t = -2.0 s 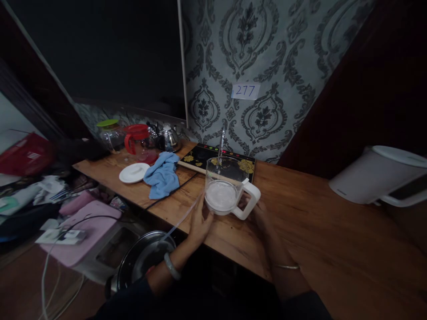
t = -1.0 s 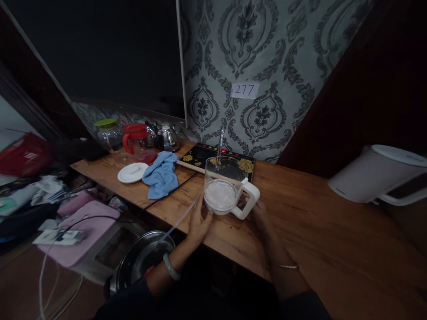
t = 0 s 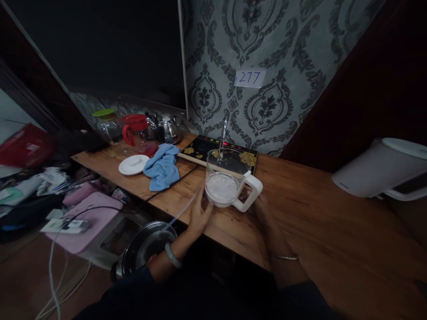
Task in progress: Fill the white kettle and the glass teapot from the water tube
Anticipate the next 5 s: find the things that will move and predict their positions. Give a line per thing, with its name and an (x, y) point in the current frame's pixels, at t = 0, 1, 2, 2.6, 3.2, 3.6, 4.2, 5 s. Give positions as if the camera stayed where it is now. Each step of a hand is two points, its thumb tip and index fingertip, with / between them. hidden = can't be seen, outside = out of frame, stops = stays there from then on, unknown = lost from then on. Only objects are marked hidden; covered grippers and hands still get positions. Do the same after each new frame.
right hand: (245, 192)/(240, 189) (245, 192)/(241, 189) (244, 192)/(240, 191) (243, 191)/(240, 196) (243, 191)/(239, 193) (243, 190)/(241, 197) (244, 191)/(242, 198) (244, 190)/(239, 194)

